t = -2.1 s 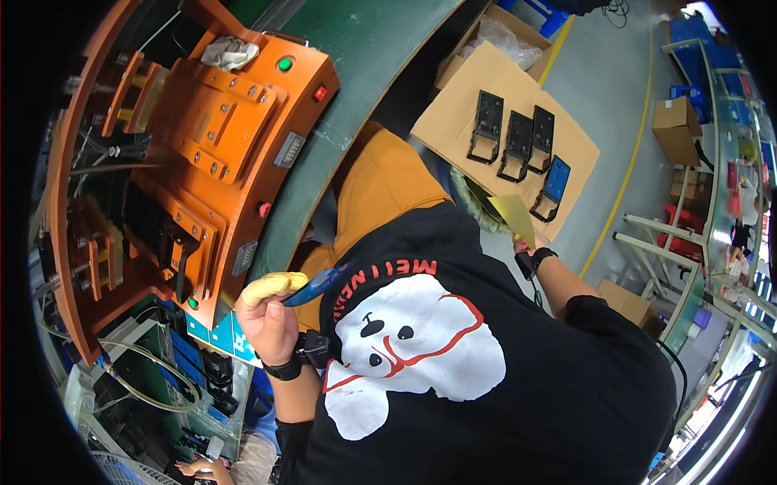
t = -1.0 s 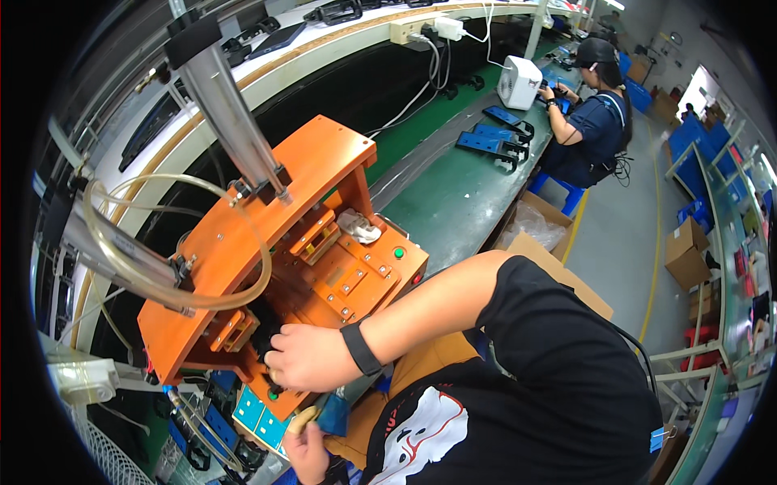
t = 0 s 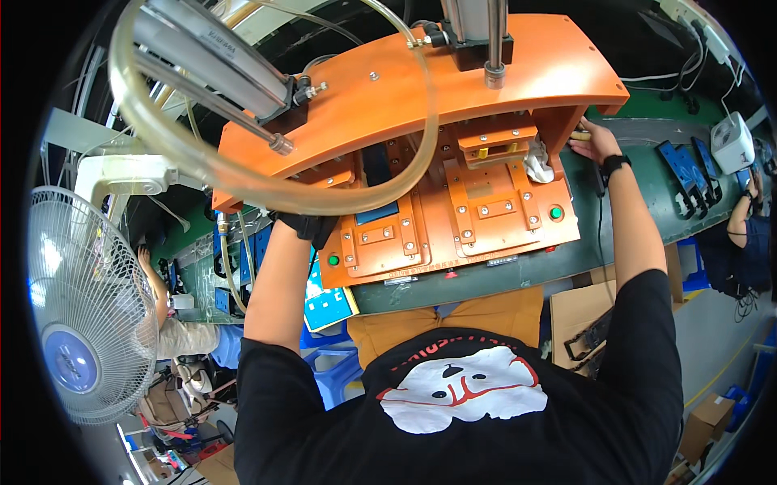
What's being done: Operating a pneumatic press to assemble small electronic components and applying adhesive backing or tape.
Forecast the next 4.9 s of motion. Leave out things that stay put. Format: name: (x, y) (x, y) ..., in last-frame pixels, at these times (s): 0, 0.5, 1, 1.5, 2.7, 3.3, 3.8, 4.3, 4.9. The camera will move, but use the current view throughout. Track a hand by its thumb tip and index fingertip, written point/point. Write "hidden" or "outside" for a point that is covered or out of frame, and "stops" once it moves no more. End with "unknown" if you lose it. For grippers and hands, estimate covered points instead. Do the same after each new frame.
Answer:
blue adhesive sheet: (376, 188) (382, 194) (372, 191) (366, 194) (369, 202) stops
bunch of blue-faced panels with handles: (685, 176) (685, 176) (685, 176) (684, 162) hidden (561, 79) stops
blue-faced panel with handle: (707, 166) (707, 166) (707, 166) (707, 166) (707, 166) (707, 166) (707, 166) (708, 168) (577, 77)
left hand: (352, 177)/(357, 146) (297, 156)/(324, 128) (317, 153)/(330, 134) (321, 153)/(334, 138) (282, 138)/(298, 130) (323, 229)/(318, 200) (309, 246)/(304, 228) (307, 250)/(300, 226) (300, 256)/(292, 231)
right hand: (584, 116)/(579, 125) (583, 122)/(580, 127) (582, 124)/(580, 128) (684, 168)/(694, 160) (567, 93)/(574, 90) (621, 136)/(626, 128) (545, 113)/(546, 109) (706, 188)/(712, 194) (579, 97)/(589, 97)

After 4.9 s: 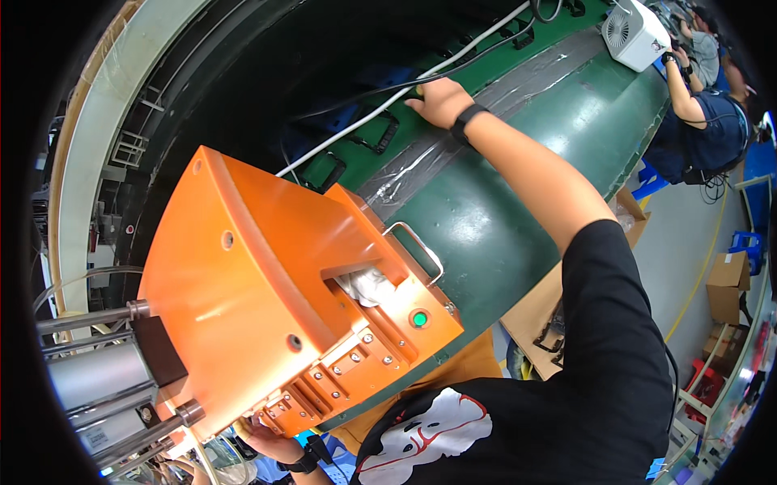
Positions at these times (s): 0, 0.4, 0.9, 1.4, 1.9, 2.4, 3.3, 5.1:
black plastic panel with handle: hidden (410, 53) (392, 62) (407, 50) (526, 321) (293, 406) (274, 377) (380, 419)
blue adhesive sheet: hidden hidden hidden hidden hidden hidden (289, 444) (302, 428)
left hand: (248, 430)/(230, 410) (246, 438)/(236, 410) (249, 436)/(241, 410) (254, 437)/(241, 410) (324, 483)/(283, 459) (324, 444)/(286, 435) (295, 435)/(268, 425) (263, 419)/(248, 402)
right hand: (410, 101)/(424, 91) (418, 58)/(431, 38) (402, 60)/(406, 48) (421, 72)/(435, 39) (556, 400)/(515, 352) (339, 430)/(320, 423) (372, 428)/(363, 417) (413, 466)/(395, 452)

